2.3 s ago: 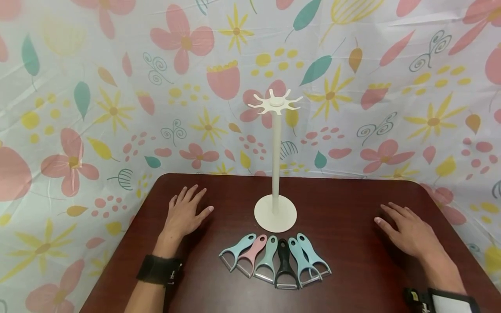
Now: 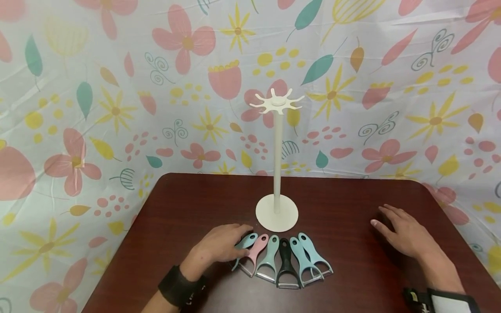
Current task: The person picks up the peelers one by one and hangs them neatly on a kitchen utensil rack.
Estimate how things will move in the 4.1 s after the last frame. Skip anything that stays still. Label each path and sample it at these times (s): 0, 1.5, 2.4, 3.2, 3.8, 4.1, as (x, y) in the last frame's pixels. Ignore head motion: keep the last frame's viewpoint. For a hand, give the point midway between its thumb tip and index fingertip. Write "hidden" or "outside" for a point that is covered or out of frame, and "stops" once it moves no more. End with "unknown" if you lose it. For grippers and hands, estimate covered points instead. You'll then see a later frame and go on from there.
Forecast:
light blue peeler: (243, 245) (240, 242) (245, 235) (247, 227) (249, 221) (252, 217)
left hand: (259, 241) (253, 239) (258, 233) (261, 223) (263, 218) (265, 215)
right hand: (383, 215) (384, 218) (370, 214) (341, 210) (323, 209) (313, 208)

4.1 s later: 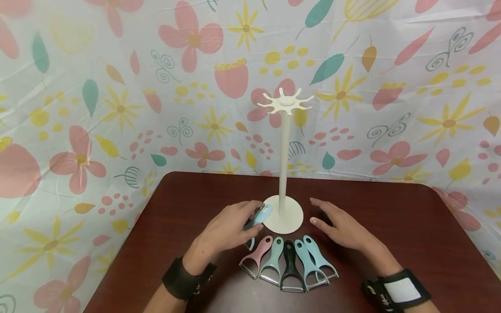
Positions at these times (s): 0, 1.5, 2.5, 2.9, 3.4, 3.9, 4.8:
light blue peeler: (257, 219) (260, 194) (264, 174) (265, 165) (266, 153) (264, 133) (273, 129)
left hand: (270, 217) (273, 189) (274, 168) (273, 160) (274, 148) (272, 128) (282, 124)
right hand: (319, 210) (290, 199) (286, 194) stops

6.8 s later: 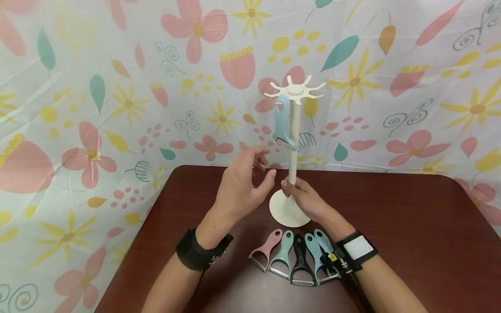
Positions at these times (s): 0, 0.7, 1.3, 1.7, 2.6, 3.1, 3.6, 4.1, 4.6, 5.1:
pink peeler: (267, 248) (267, 248) (267, 248) (272, 241) (273, 241) (270, 235) (265, 218) (260, 202) (260, 184) (258, 170)
left hand: (277, 161) (281, 206) (282, 222) (281, 232) (279, 241) (278, 236) (274, 217) (270, 201) (270, 182) (267, 169)

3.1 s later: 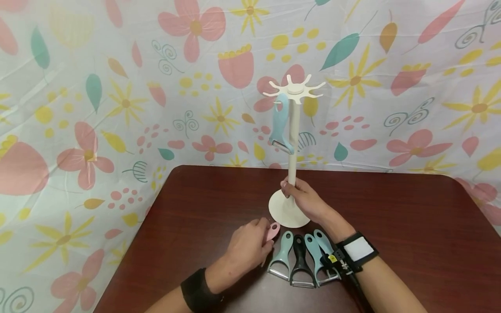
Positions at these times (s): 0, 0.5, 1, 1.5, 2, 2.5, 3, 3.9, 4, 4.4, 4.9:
pink peeler: (269, 237) (264, 219) (259, 203) (259, 185) (257, 171) (252, 155) (251, 139) (256, 113) (256, 112) (261, 111) (267, 112)
left hand: (278, 237) (274, 218) (270, 202) (269, 183) (266, 170) (261, 154) (259, 138) (263, 113) (263, 112) (268, 110) (275, 111)

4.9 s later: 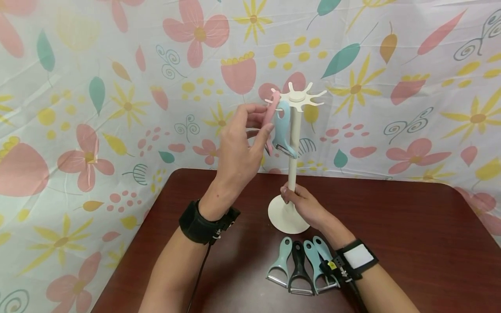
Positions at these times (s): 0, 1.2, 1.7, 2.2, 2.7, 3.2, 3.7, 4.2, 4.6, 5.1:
mint green peeler: (282, 260) (282, 260) (282, 260) (282, 260) (282, 260) (282, 260) (282, 260) (282, 260) (286, 250) (287, 250)
left hand: (277, 117) (277, 122) (273, 129) (269, 147) (270, 174) (281, 199) (292, 229) (294, 243) stops

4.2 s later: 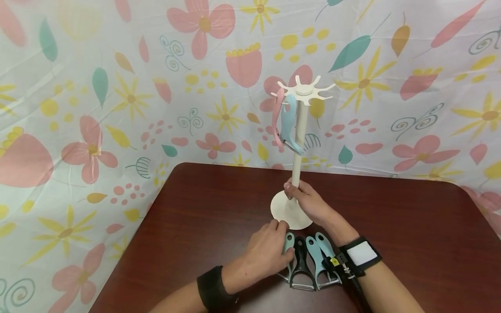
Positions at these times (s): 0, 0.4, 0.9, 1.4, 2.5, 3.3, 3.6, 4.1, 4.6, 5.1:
mint green peeler: (288, 247) (290, 246) (291, 247) (289, 247) (283, 232) (272, 205) (265, 197) (260, 186) (257, 173) (253, 151)
left hand: (297, 239) (296, 243) (297, 243) (296, 240) (290, 230) (281, 203) (275, 194) (272, 183) (266, 169) (262, 149)

